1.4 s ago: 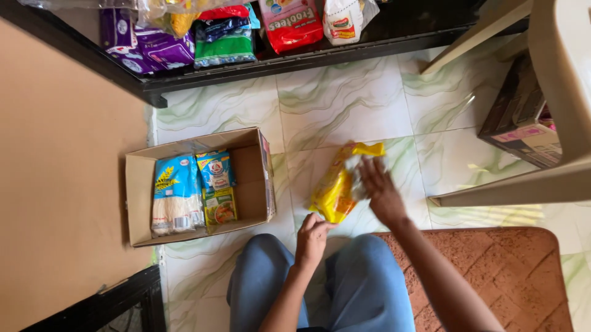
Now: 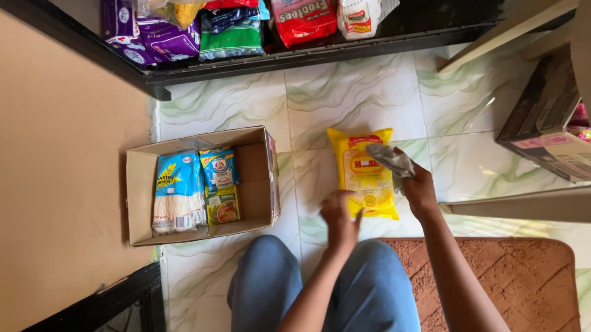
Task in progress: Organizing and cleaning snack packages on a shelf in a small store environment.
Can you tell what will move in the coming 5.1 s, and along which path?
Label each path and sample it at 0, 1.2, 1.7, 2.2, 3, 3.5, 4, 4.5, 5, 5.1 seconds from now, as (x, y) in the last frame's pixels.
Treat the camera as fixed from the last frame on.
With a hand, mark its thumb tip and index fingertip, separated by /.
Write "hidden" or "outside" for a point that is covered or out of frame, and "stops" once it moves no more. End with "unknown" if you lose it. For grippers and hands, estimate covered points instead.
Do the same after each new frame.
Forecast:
yellow Hobe noodle pack: (364, 172) (378, 172) (370, 171) (378, 175) (345, 174) (342, 181) (339, 182) (336, 185) (430, 72) outside
grey cleaning cloth: (392, 162) (362, 207) (363, 187) (365, 189) (342, 189) (364, 157) (384, 194) (382, 186) stops
left hand: (364, 212)/(353, 196) (332, 208)/(325, 191) (338, 213)/(326, 192) (344, 223)/(324, 194) (310, 217)/(313, 205) (312, 223)/(312, 208) (304, 219)/(303, 206) (313, 200)/(307, 202) (359, 122)/(346, 126) (375, 71)/(359, 58)
right hand: (402, 175)/(395, 153) (384, 229)/(355, 210) (380, 221)/(373, 206) (385, 210)/(365, 183) (348, 212)/(331, 187) (366, 184)/(349, 157) (406, 218)/(372, 199) (355, 201)/(354, 204) (443, 118)/(458, 88) (476, 42)/(498, 4)

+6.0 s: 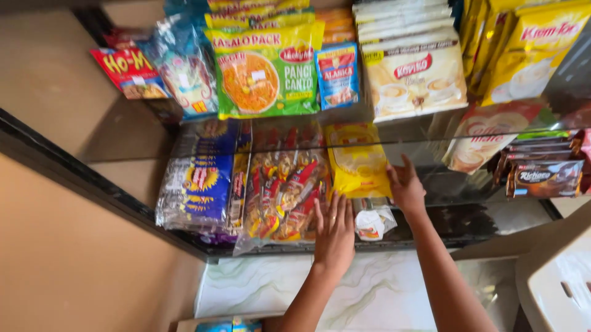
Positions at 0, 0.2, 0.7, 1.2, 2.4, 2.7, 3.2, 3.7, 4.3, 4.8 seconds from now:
yellow Hobe noodle pack: (358, 161) (364, 173) stops
open brown cardboard box: (231, 326) (231, 326) (231, 326) outside outside outside outside outside outside outside
strip of blue Bear Brand milk sachets: (247, 326) (247, 326) (247, 326) (247, 326) (323, 308) (325, 307) (335, 311) (338, 313) outside outside
left hand: (352, 229)/(349, 202) (376, 266)/(379, 237) outside outside outside/(314, 313) (332, 321)/(302, 302) (345, 323)/(320, 306) (338, 325)/(326, 313) outside/(304, 331) outside
right hand: (388, 172)/(402, 158) (409, 218)/(419, 204) outside outside outside outside outside outside outside outside

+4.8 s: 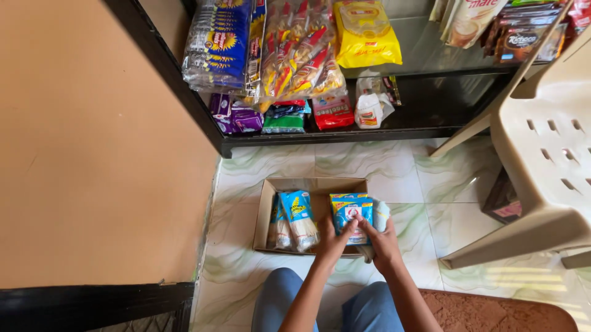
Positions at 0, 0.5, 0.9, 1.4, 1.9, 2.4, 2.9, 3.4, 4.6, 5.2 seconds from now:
grey cleaning cloth: (380, 217) (407, 227) (430, 223) (418, 226) (397, 237) (384, 236) (431, 178) (406, 121) outside outside
strip of blue Bear Brand milk sachets: (353, 217) (381, 224) (404, 233) (392, 236) (385, 237) (383, 226) (399, 193) (437, 151) outside outside
left hand: (353, 216)/(339, 204) (377, 233)/(363, 219) (395, 261)/(400, 245) (394, 236)/(409, 227) (369, 226)/(392, 230) (362, 214)/(390, 223) (395, 176)/(405, 181) (446, 154)/(444, 143) (526, 168)/(531, 131) (515, 161)/(524, 142)
right hand: (360, 217)/(366, 207) (399, 226)/(400, 216) (418, 223)/(419, 214) (420, 226)/(428, 210) (394, 249)/(397, 229) (381, 245)/(380, 223) (429, 193)/(433, 171) (454, 114)/(426, 119) outside (589, 180)/outside

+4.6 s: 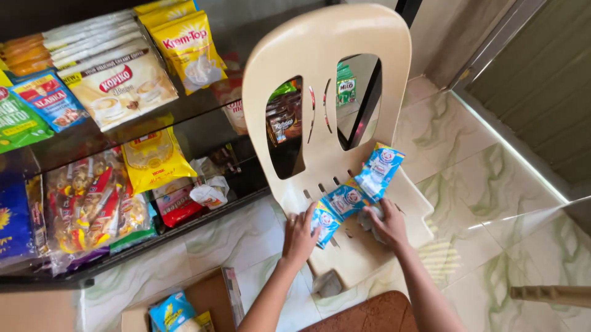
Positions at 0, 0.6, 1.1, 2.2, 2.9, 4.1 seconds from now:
grey cleaning cloth: (371, 219) (371, 213) (368, 217) (417, 194) (390, 198) (324, 188)
strip of blue Bear Brand milk sachets: (355, 195) (353, 196) (352, 200) (351, 194) (330, 199) (331, 190)
beige plastic chair: (337, 175) (337, 175) (337, 175) (338, 177) (316, 178) (316, 178)
left hand: (321, 226)/(311, 199) (311, 225)/(311, 209) (311, 227)/(304, 212) (312, 223)/(280, 213) (305, 239)/(272, 221) (307, 239)/(283, 215)
right hand: (364, 204)/(373, 191) (367, 212)/(379, 196) (365, 217)/(378, 200) (420, 192)/(431, 184) (392, 202)/(397, 187) (332, 203)/(316, 189)

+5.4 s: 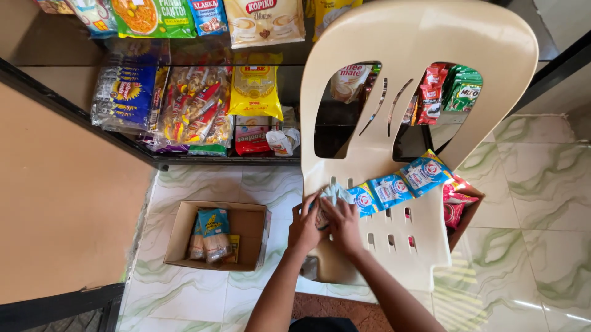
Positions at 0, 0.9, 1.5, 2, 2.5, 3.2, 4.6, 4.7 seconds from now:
grey cleaning cloth: (334, 198) (388, 209) (422, 207) (373, 189) (391, 191) (422, 215) (363, 208) (378, 206)
strip of blue Bear Brand milk sachets: (383, 192) (373, 190) (362, 209) (357, 212) (359, 212) (355, 215) (359, 220) (359, 223)
left hand: (333, 228)/(321, 194) (356, 216)/(360, 195) (345, 235)/(339, 222) (337, 236)/(335, 226) (336, 238)/(334, 226) (383, 206)/(367, 193) (328, 210)/(333, 199) (330, 210)/(334, 200)
right hand: (332, 217)/(326, 198) (392, 237)/(381, 215) (408, 218)/(421, 202) (372, 213)/(365, 191) (396, 215)/(383, 199) (418, 239)/(414, 221) (366, 225)/(360, 209) (378, 221)/(372, 205)

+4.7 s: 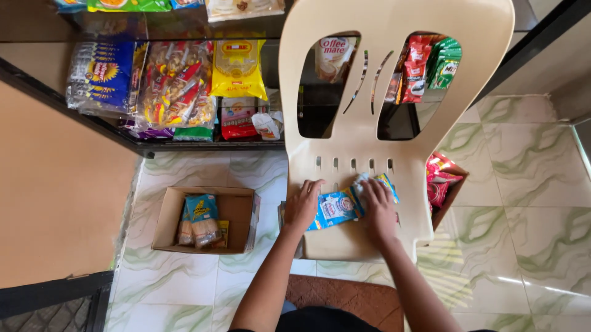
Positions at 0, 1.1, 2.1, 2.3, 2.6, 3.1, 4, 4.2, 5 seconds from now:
grey cleaning cloth: (366, 187) (335, 199) (401, 193) (399, 194) (398, 193) (400, 193) (409, 194) (418, 196) (382, 191)
strip of blue Bear Brand milk sachets: (346, 203) (348, 204) (344, 205) (343, 208) (343, 208) (347, 201) (353, 191) (354, 191) (351, 198)
left hand: (318, 189)/(323, 180) (318, 194)/(325, 177) (272, 213)/(280, 221) (286, 215)/(290, 225) (279, 211)/(294, 235) (280, 201)/(288, 208) (363, 211)/(369, 178) (373, 224)/(368, 175) (324, 204)/(312, 174)
right hand: (366, 202)/(360, 185) (346, 208)/(340, 197) (386, 213)/(383, 194) (398, 212)/(384, 195) (398, 214)/(384, 196) (395, 213)/(386, 196) (412, 206)/(418, 189) (417, 208)/(427, 192) (381, 204)/(375, 182)

